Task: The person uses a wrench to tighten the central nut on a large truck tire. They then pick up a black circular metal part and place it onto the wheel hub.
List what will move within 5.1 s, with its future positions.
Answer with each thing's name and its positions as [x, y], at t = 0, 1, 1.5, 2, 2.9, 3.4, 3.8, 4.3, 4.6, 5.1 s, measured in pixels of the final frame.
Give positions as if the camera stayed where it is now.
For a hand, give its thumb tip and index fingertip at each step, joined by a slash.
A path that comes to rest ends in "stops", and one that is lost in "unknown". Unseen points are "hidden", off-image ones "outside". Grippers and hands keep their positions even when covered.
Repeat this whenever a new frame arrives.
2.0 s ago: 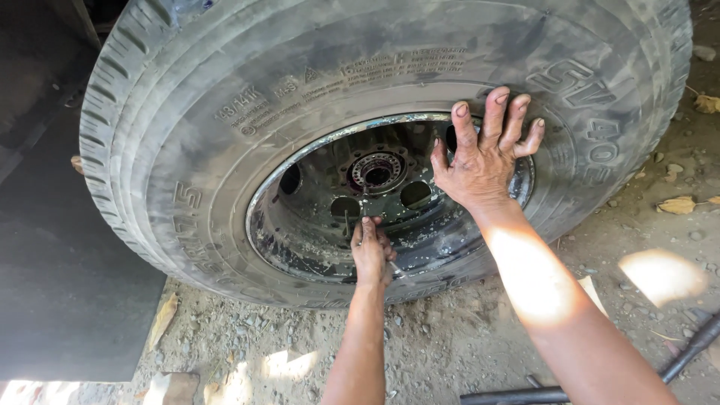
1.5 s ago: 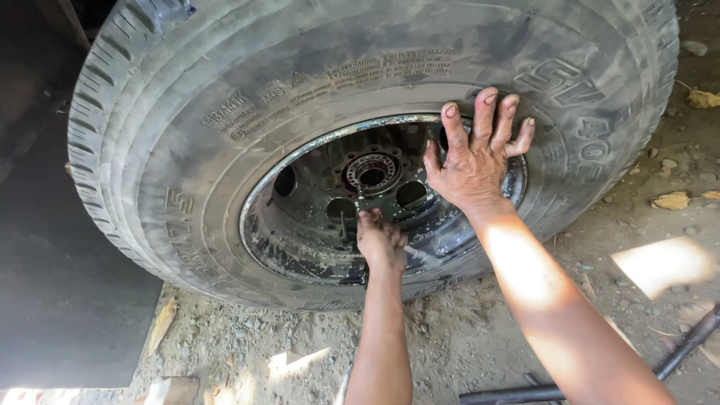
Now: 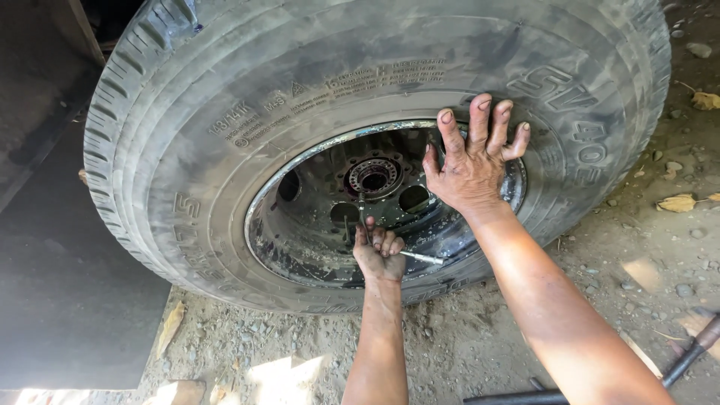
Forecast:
L-shaped metal socket wrench: [371, 240] [358, 240] [366, 241] [367, 242] [355, 229] [362, 231] [362, 213] [353, 225] [357, 223] [364, 218]
left hand: [356, 227]/[369, 218] [361, 232]/[368, 240] [350, 229]/[367, 227] [353, 226]/[364, 224] [354, 222]/[370, 229] [347, 210]/[359, 210] [364, 210]/[359, 213] [359, 215]/[363, 222] [349, 207]/[365, 208] [369, 213]/[365, 218]

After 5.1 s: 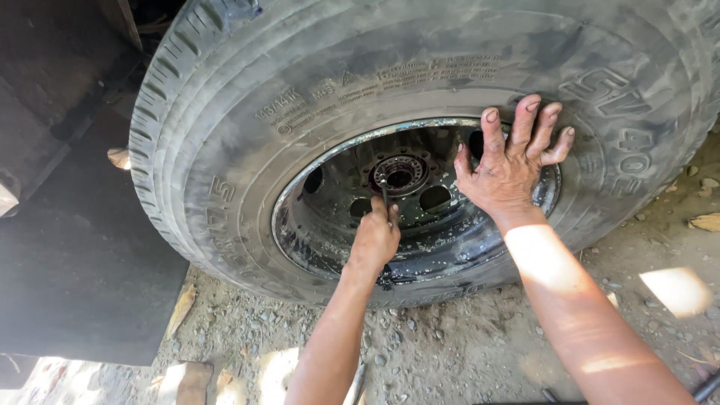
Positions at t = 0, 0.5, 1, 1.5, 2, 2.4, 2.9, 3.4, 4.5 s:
L-shaped metal socket wrench: [388, 215] [380, 223] [394, 217] [394, 223] [402, 214] [404, 207] [403, 217] [388, 220] [420, 219]
left hand: [394, 210]/[388, 215] [375, 208]/[392, 215] [381, 203]/[399, 205] [375, 208]/[394, 207] [385, 198]/[402, 198] [403, 193]/[414, 200] [394, 211]/[413, 211] [387, 217]/[402, 218] [403, 198]/[422, 200]
right hand: [464, 138]/[483, 109] [467, 140]/[486, 109] [464, 139]/[485, 110] [465, 140]/[486, 110] [496, 124]/[505, 112] [571, 87]/[598, 76] [588, 111]/[627, 79] [437, 211]/[429, 201] [463, 250]/[461, 250]

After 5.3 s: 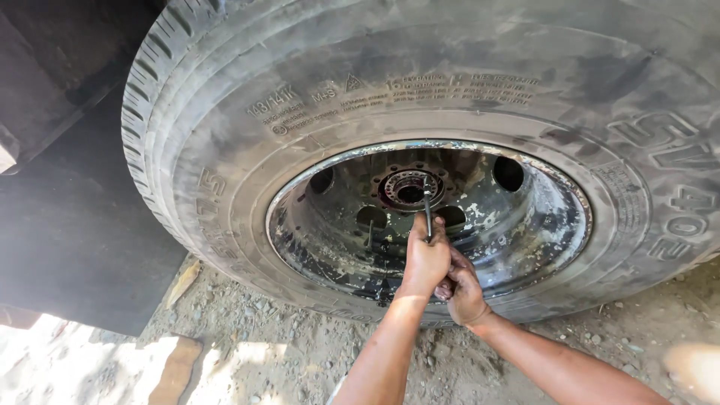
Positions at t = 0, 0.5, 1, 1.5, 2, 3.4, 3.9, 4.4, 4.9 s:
L-shaped metal socket wrench: [429, 225] [429, 221] [419, 216] [419, 221] [424, 219] [432, 218] [428, 218] [430, 217] [399, 237]
left hand: [439, 222]/[443, 224] [443, 210]/[445, 213] [425, 217]/[428, 213] [424, 216]/[438, 218] [424, 206]/[437, 204] [445, 215]/[450, 208] [438, 219]/[445, 210] [439, 221]/[445, 211] [414, 237]/[414, 225]
right hand: [449, 261]/[435, 253] [452, 223]/[434, 250] [447, 231]/[423, 251] [439, 237]/[432, 259] [440, 241]/[452, 234] [458, 234]/[446, 233] [457, 237]/[446, 233] [456, 238]/[444, 233] [417, 260]/[417, 254]

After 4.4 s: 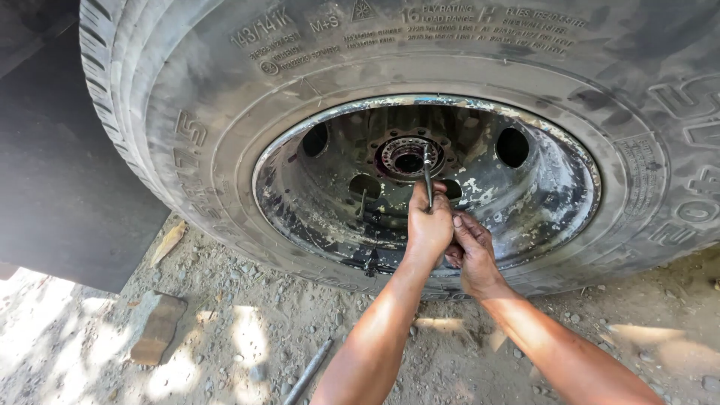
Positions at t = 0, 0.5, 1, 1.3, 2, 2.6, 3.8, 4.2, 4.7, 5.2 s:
L-shaped metal socket wrench: [430, 196] [395, 215] [380, 220] [391, 207] [394, 194] [395, 193] [402, 201] [400, 184] stops
left hand: [439, 200]/[446, 190] [411, 215]/[412, 202] [394, 214]/[394, 202] [403, 207]/[402, 197] [402, 209]/[404, 198] [406, 202]/[411, 193] [413, 201]/[414, 190] [414, 191]/[417, 183] [407, 186]/[412, 181] [412, 185]/[421, 184]
right hand: [455, 219]/[443, 213] [413, 240]/[413, 233] [392, 245]/[406, 234] [416, 228]/[415, 223] [414, 225]/[407, 232] [417, 222]/[410, 222] [429, 224]/[430, 215] [427, 206]/[419, 199] [434, 209]/[427, 205] [432, 211]/[428, 204]

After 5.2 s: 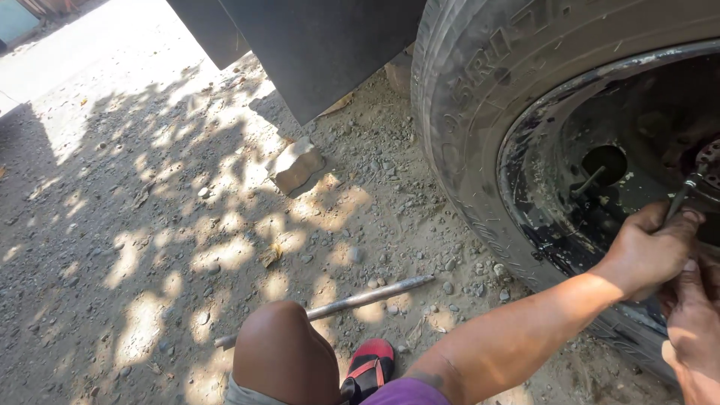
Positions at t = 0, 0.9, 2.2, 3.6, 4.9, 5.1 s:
L-shaped metal socket wrench: [674, 210] [643, 231] [636, 219] [634, 226] outside outside
left hand: [690, 218]/[698, 224] [654, 239]/[668, 234] [651, 220]/[659, 214] [648, 234]/[658, 227] outside outside
right hand: [687, 262]/[681, 250] [652, 268]/[640, 260] [674, 256]/[679, 253] [660, 267]/[668, 262] outside outside

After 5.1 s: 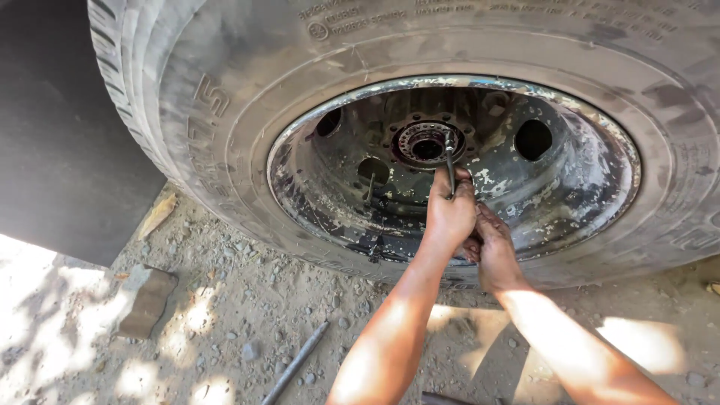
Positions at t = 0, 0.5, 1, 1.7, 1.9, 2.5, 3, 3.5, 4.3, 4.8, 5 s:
L-shaped metal socket wrench: [452, 181] [452, 178] [449, 181] [407, 176] [403, 175] [404, 176] [410, 180] [408, 177] stops
left hand: [468, 187]/[471, 177] [466, 184]/[470, 175] [461, 186]/[465, 176] [425, 179]/[426, 164] [420, 173]/[419, 161] [417, 181]/[421, 171] [418, 185]/[424, 175] [425, 184]/[431, 169] [423, 177]/[425, 168] stops
right hand: [474, 206]/[463, 215] [474, 205]/[463, 209] [465, 209]/[453, 210] [428, 205]/[428, 201] [431, 205]/[437, 194] [428, 203]/[420, 214] [425, 207]/[409, 219] [430, 202]/[419, 219] [439, 199]/[436, 193] [433, 203]/[427, 193] [432, 200]/[423, 190]

